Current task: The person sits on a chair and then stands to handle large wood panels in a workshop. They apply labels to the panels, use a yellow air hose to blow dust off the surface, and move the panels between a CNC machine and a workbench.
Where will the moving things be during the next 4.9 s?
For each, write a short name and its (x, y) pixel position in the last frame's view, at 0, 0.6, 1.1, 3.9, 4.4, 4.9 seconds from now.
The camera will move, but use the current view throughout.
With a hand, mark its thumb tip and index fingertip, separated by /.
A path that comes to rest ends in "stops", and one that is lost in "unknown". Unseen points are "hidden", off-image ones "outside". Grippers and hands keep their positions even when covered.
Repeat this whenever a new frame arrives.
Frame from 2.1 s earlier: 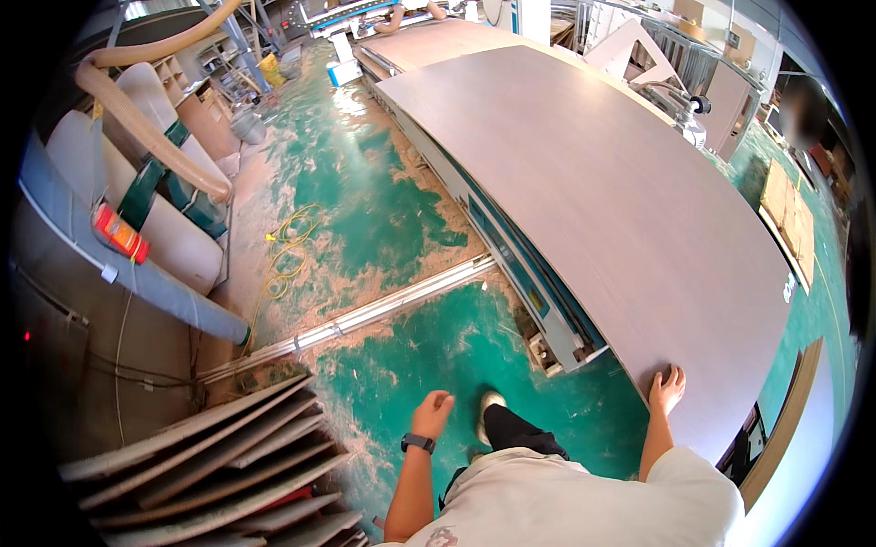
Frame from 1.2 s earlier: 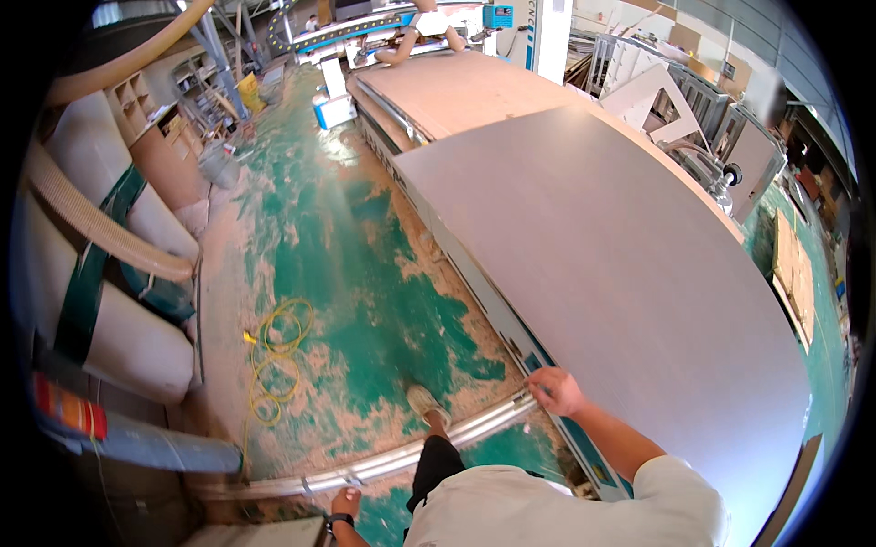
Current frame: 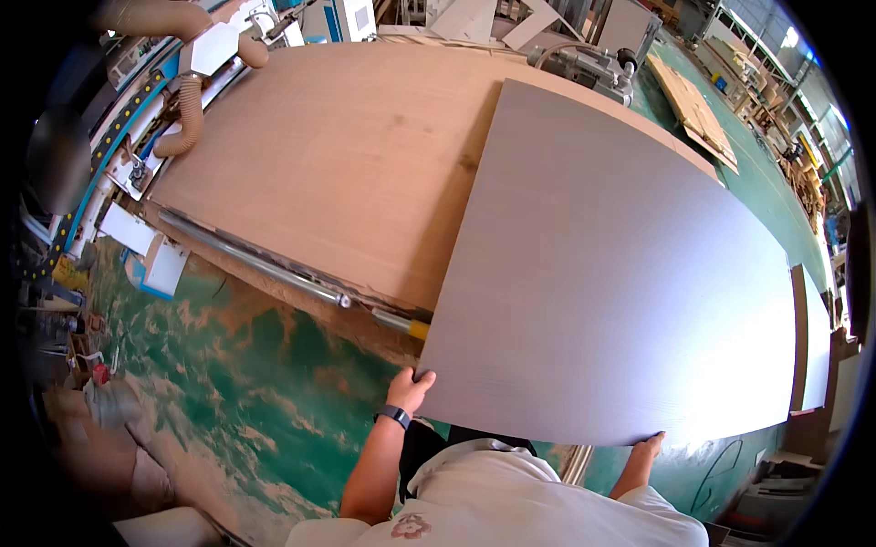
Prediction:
large grey wood panel: (602, 267) (589, 272) (638, 302) hidden hidden (791, 139)
left hand: (433, 375)/(424, 380) (271, 299)/(267, 299) (395, 380)/(382, 363) (546, 307)/(530, 294) (537, 308)/(524, 294) (553, 299)/(541, 284)
right hand: (667, 431)/(654, 431) (479, 443)/(467, 448) (609, 489)/(602, 489) unknown

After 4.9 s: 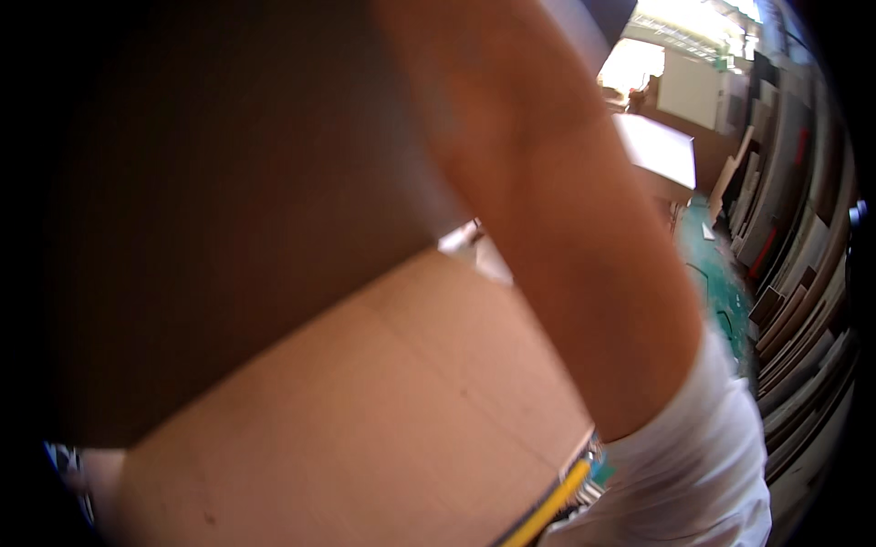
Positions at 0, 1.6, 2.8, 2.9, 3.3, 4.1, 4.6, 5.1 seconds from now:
large grey wood panel: (246, 191) (251, 90) (505, 496) (514, 468) (562, 403) (497, 433) (471, 448) (410, 431)

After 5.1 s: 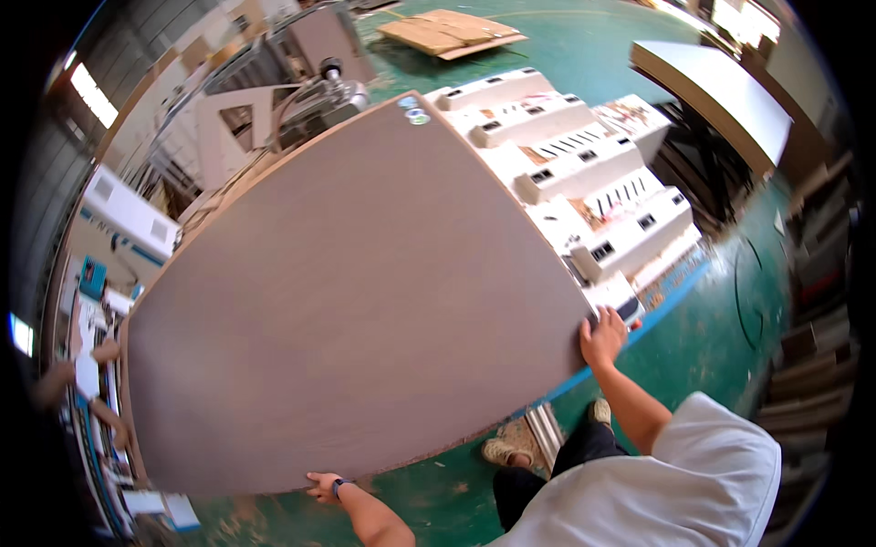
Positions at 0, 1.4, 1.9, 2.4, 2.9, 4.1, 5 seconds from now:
large grey wood panel: (356, 301) (320, 327) (296, 340) (283, 337) (280, 356) (267, 329) (290, 308)
left hand: (308, 473)/(308, 492) (366, 393)/(351, 383) (312, 443)/(302, 444) (276, 435)/(271, 436) (259, 442)/(253, 442) (242, 447)/(237, 447) (312, 422)/(312, 419)
right hand: (591, 322)/(607, 308) (587, 320)/(595, 300) (589, 298)/(601, 304) (544, 314)/(557, 315) (511, 334)/(522, 336) (458, 385)/(476, 356) (464, 400)/(440, 374)

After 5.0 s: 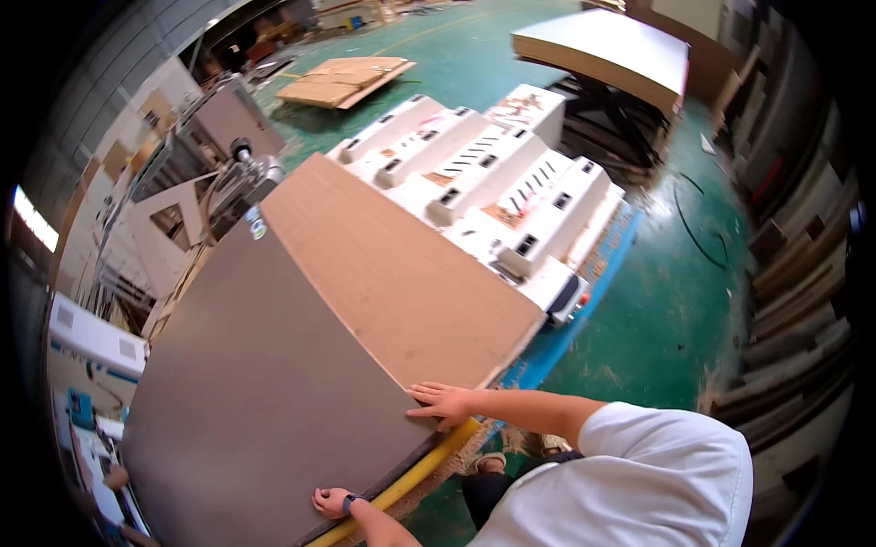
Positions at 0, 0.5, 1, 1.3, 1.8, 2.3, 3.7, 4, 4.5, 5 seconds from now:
large grey wood panel: (260, 397) (276, 394) (259, 404) (196, 421) (196, 421) (196, 421) (196, 421) (196, 421) hidden hidden
left hand: (317, 494)/(316, 492) (309, 498)/(306, 495) (317, 497)/(309, 494) (417, 524)/(410, 519) outside outside unknown
right hand: (441, 427)/(408, 412) (563, 314)/(573, 311) (578, 335)/(578, 335) (581, 441)/(576, 434) (501, 502)/(498, 493) (526, 500)/(523, 498) outside unknown

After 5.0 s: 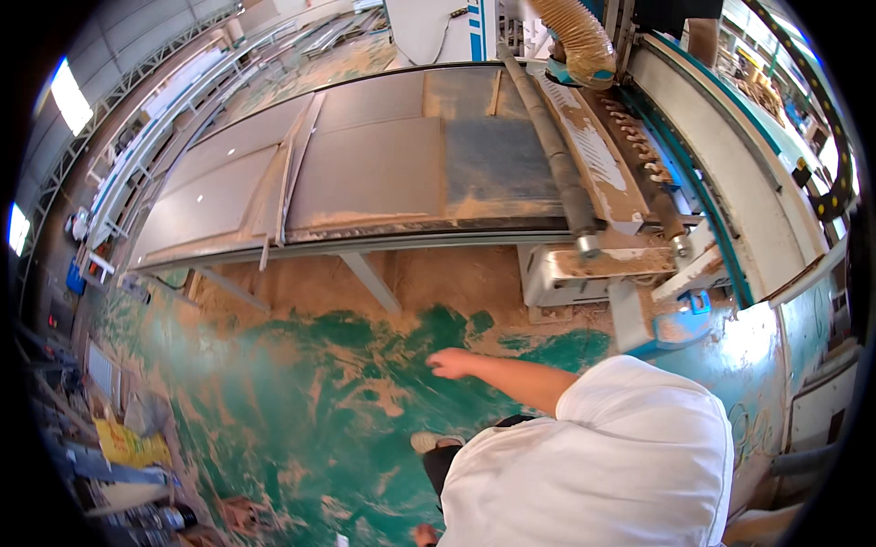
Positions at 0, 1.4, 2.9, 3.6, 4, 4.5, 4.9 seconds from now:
bundle of long wood offcut strips: (287, 171) (287, 171) (307, 180) (213, 167) (159, 209) (119, 255) (109, 262)
left hand: (424, 519)/(422, 517) (279, 354)/(277, 361) (251, 416)/(252, 417) (232, 429)/(236, 430) (152, 334)/(153, 334) (131, 306)/(132, 306) (112, 291)/(116, 288)
right hand: (437, 374)/(430, 366) (468, 134)/(475, 133) (316, 211)/(331, 190) (216, 198)/(226, 181) (164, 237)/(172, 222) (126, 273)/(131, 263) (117, 287)/(122, 275)

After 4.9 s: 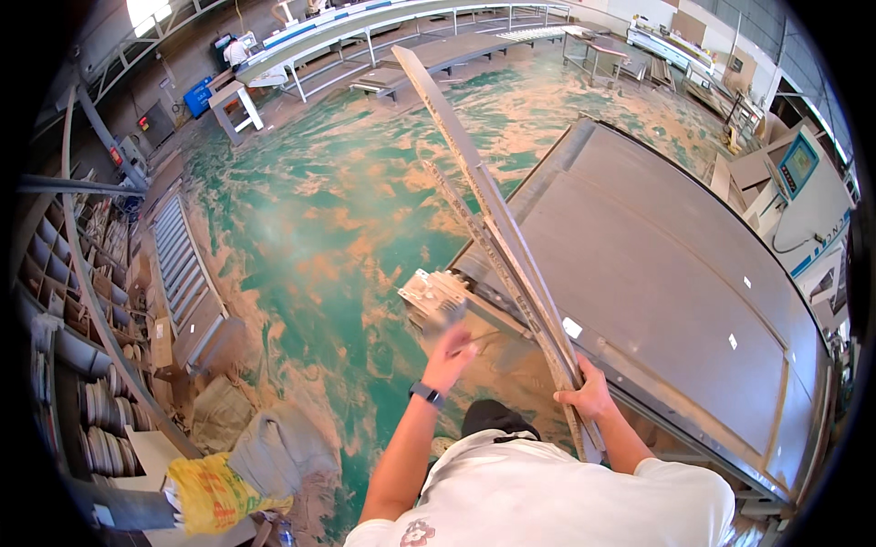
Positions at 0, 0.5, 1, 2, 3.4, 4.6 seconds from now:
bundle of long wood offcut strips: (509, 260) (405, 239) (366, 187) (419, 142) (605, 129) (756, 252)
left hand: (471, 350)/(462, 327) (356, 210)/(386, 214) (333, 147)/(344, 151) (383, 100)/(395, 103) (604, 96)/(603, 102) (759, 214)/(759, 220)
right hand: (558, 395)/(570, 352) (401, 299)/(413, 270) (346, 198)/(364, 181) (368, 141)/(390, 138) (563, 87)/(581, 103) (734, 188)/(748, 203)

